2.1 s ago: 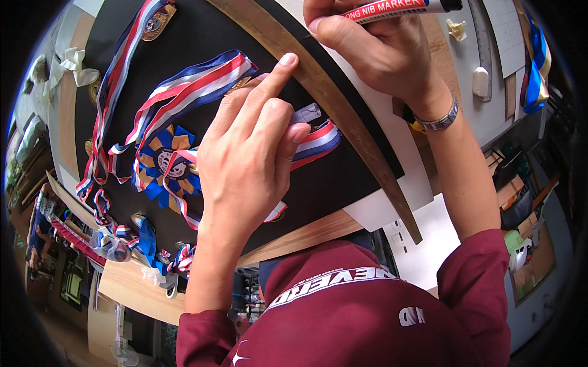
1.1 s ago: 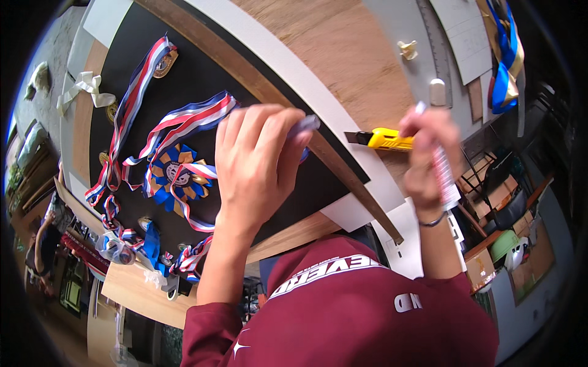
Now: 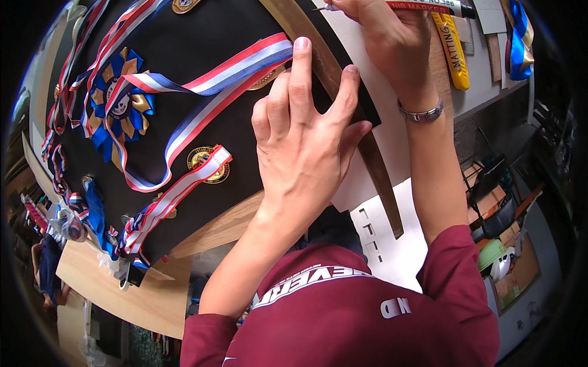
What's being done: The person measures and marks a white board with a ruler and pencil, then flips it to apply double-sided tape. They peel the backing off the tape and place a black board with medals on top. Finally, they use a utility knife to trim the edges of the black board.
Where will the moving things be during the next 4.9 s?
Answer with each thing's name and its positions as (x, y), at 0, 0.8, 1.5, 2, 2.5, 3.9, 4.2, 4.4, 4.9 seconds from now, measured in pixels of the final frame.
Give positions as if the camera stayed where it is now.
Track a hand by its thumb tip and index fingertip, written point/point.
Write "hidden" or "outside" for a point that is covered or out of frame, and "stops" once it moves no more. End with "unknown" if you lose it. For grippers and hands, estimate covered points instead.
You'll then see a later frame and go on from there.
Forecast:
red and white long-nib marker: (409, 5) (425, 34) (414, 54) (535, 52) outside outside outside stops
yellow utility knife: (451, 48) (451, 48) (451, 48) (451, 48) (451, 48) (451, 48) (455, 23) (451, 30) (381, 185)
long brown metal ruler: (280, 7) (280, 7) (280, 7) (280, 7) (280, 7) (280, 7) (280, 7) outside outside
right hand: outside/(346, 9) (374, 20)/(372, 31) (364, 35)/(363, 42) unknown

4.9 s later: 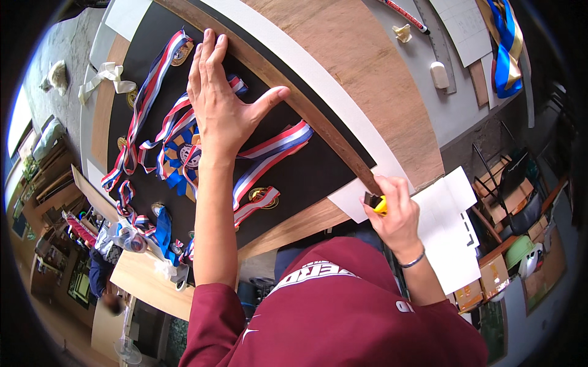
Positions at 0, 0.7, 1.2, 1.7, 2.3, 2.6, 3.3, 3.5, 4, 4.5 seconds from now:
yellow utility knife: (380, 206) (382, 207) (383, 207) (384, 206) (379, 206) (390, 198) (283, 68) (281, 66) (290, 74) (297, 79)
long brown metal ruler: (274, 81) (273, 75) (274, 76) (274, 77) (279, 81) (277, 77) (259, 63) stops
right hand: (375, 203)/(379, 173) (378, 191)/(380, 173) (378, 192)/(380, 172) (379, 191)/(381, 171) (375, 193)/(378, 172) (379, 196)/(390, 170) (294, 79)/(286, 46) (292, 75)/(284, 48) stops

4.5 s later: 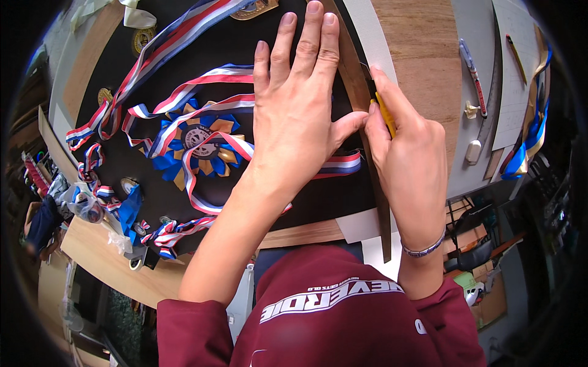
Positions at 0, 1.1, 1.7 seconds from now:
yellow utility knife: (385, 114) hidden (374, 124)
right hand: (374, 107)/(377, 72) (373, 141)/(374, 92) (371, 140)/(380, 91)

